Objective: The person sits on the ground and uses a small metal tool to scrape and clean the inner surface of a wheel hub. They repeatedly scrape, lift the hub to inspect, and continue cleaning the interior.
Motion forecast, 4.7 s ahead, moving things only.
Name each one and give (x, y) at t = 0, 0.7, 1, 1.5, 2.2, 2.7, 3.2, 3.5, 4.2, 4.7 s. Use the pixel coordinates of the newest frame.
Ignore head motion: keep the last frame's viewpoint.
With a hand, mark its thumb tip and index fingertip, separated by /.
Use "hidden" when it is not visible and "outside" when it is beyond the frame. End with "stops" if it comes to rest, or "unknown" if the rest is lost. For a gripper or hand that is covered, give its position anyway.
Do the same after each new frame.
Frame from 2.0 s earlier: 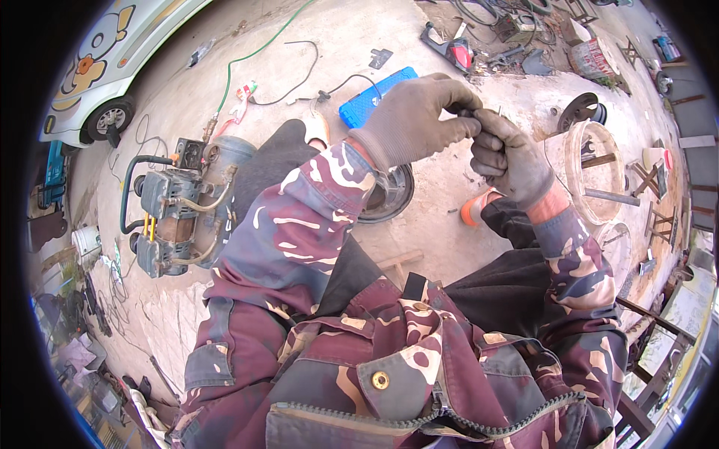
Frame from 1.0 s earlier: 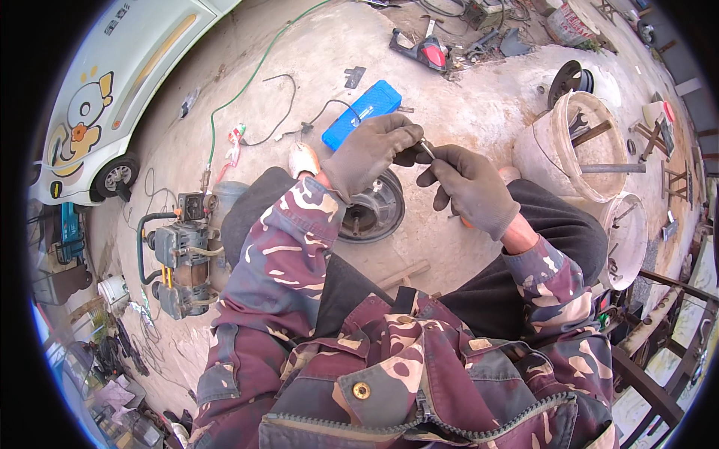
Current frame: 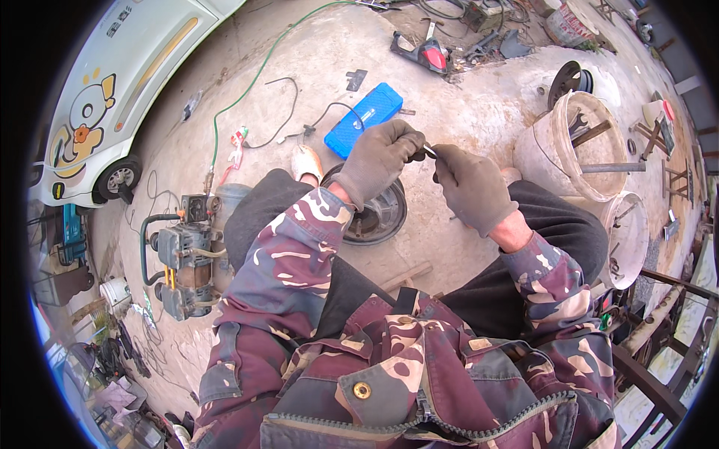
small thin metal tool: (430, 152) (424, 146) (407, 169) (399, 206) (394, 191) (391, 193) (393, 189) (390, 187) (392, 186) (395, 194)
left hand: (419, 138)/(418, 147) (419, 124)/(416, 128) (387, 88)/(382, 88) (357, 65)/(356, 69) (363, 66)/(353, 70) (368, 65)/(358, 70) (372, 66)/(361, 72) (372, 68)/(362, 71) (373, 74)/(370, 72) (375, 75)/(370, 74)
right hand: (439, 163)/(436, 155) (431, 163)/(432, 160) (414, 186)/(418, 192) (401, 205)/(408, 214) (395, 195)/(400, 203) (390, 197)/(398, 198) (392, 192)/(393, 196) (389, 194)/(400, 195) (387, 195)/(401, 195) (393, 194)/(407, 190)

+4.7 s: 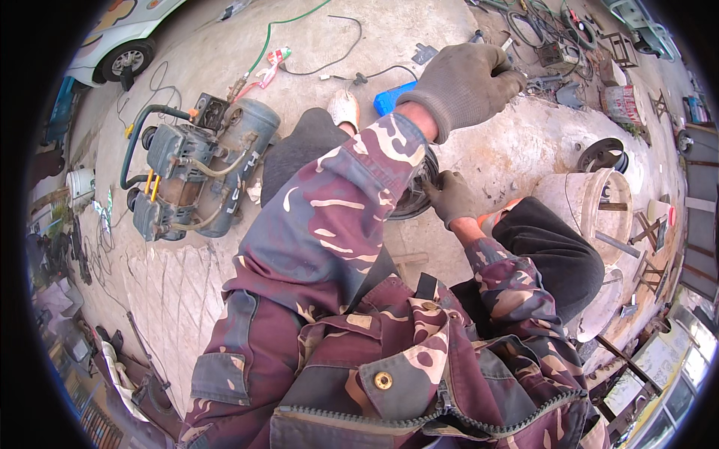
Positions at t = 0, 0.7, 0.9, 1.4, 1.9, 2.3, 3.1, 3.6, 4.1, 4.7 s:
left hand: (517, 83)/(503, 74) (518, 83)/(504, 77) (518, 85)/(504, 77) (523, 87)/(505, 89) (523, 90)/(504, 90) (524, 94)/(505, 87) (525, 99)/(509, 89) (526, 100)/(508, 90) (524, 101)/(508, 93) (522, 103)/(507, 96)
right hand: (428, 180)/(439, 181) (418, 182)/(432, 177) (423, 179)/(431, 181) (432, 180)/(441, 185) (423, 174)/(418, 186) (418, 188)/(431, 183) (430, 175)/(419, 177) (423, 181)/(434, 181) (423, 171)/(417, 174) (430, 173)/(421, 175)

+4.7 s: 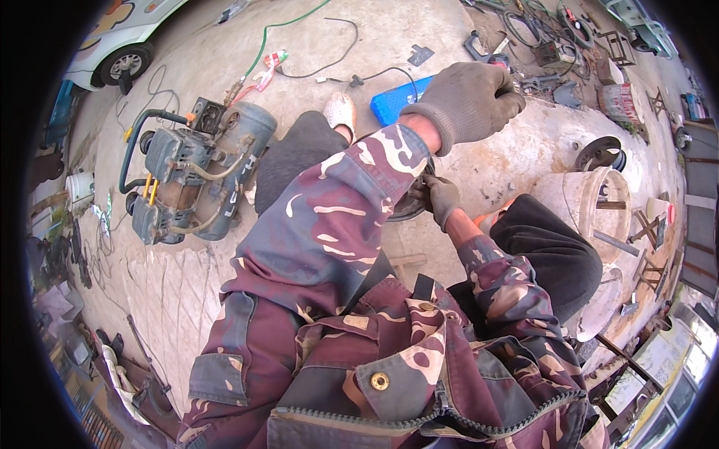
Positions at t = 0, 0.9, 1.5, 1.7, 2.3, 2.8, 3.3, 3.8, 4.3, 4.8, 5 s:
left hand: (516, 103)/(501, 96) (520, 106)/(502, 101) (521, 107)/(503, 104) (520, 108)/(502, 105) (521, 111)/(504, 106) (521, 111)/(503, 104) (522, 112)/(505, 108) (522, 113)/(505, 109) stops
right hand: (427, 174)/(418, 177) (418, 179)/(409, 188) (412, 185)/(423, 176) (415, 180)/(424, 180) (426, 179)/(430, 178) (415, 178)/(412, 188) (418, 175)/(412, 188) (416, 176)/(423, 186) (413, 177)/(424, 183) (420, 173)/(427, 184) (423, 174)/(428, 186)

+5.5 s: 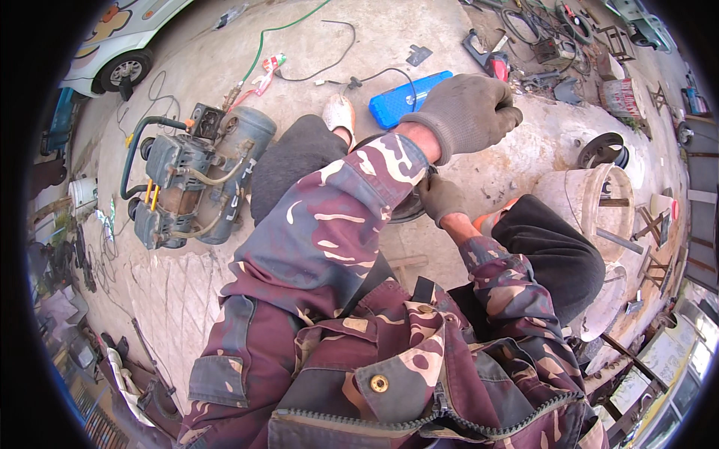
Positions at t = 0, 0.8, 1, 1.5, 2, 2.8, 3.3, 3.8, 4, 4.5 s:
small thin metal tool: hidden (434, 173) hidden hidden hidden hidden hidden (522, 168) (526, 161) (530, 163)
left hand: (518, 117)/(499, 111) (512, 116)/(496, 111) (511, 120)/(497, 113) (489, 112)/(481, 105) (483, 150)/(483, 138) (503, 124)/(495, 111) (534, 137)/(535, 134) (525, 155)/(523, 157) (523, 147)/(522, 150) (523, 147)/(521, 150)
right hand: (425, 177)/(431, 186) (445, 172)/(441, 170) (462, 172)/(458, 175) (473, 178)/(479, 183) (469, 167)/(479, 175) (471, 120)/(466, 131) (540, 135)/(520, 145) (540, 179)/(525, 165) (543, 172)/(532, 161) (546, 173)/(537, 162)

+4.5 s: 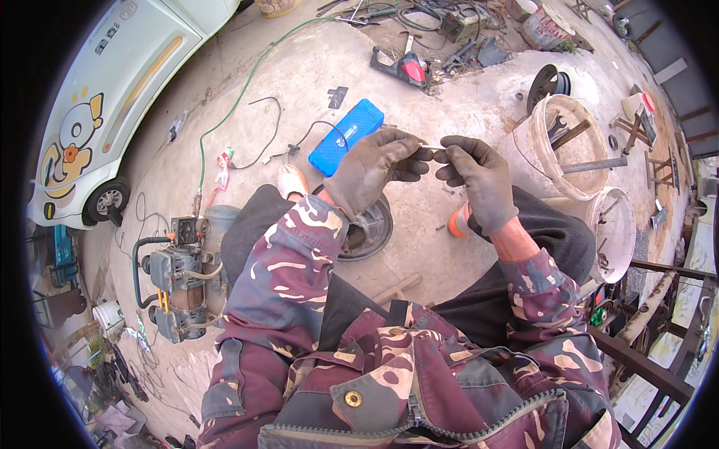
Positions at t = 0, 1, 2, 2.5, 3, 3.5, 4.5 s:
small thin metal tool: (434, 148) (420, 151) (415, 158) (388, 222) (398, 231) (396, 228) (395, 225)
left hand: (412, 140)/(420, 141) (401, 139)/(408, 148) (407, 138)/(407, 142) (381, 110)/(378, 105) (385, 108)/(378, 105) (388, 113)/(378, 114) (385, 121)/(377, 117)
right hand: (455, 148)/(445, 143) (435, 155)/(427, 150) (418, 167)/(417, 175) (396, 231)/(401, 239) (402, 236)/(407, 245) (396, 233)/(402, 241) (394, 228)/(401, 235)

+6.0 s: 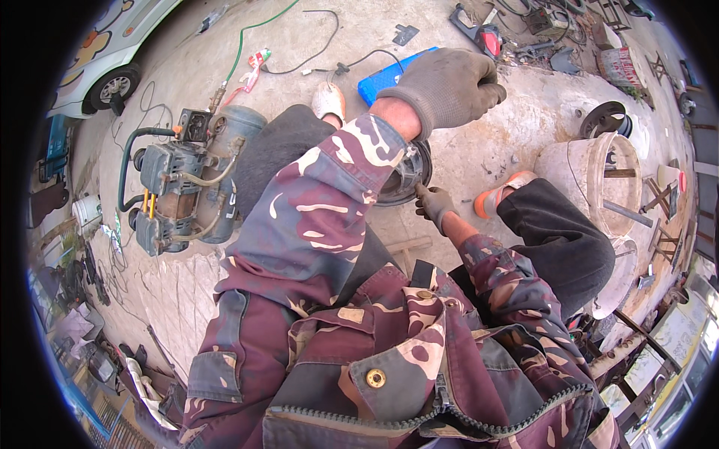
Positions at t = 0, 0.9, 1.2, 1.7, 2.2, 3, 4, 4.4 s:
left hand: (501, 94)/(486, 86) (499, 96)/(485, 87) (499, 97)/(486, 88) (498, 100)/(485, 93) (498, 101)/(485, 92) (499, 107)/(486, 98) (500, 112)/(486, 99) (500, 114)/(486, 101)

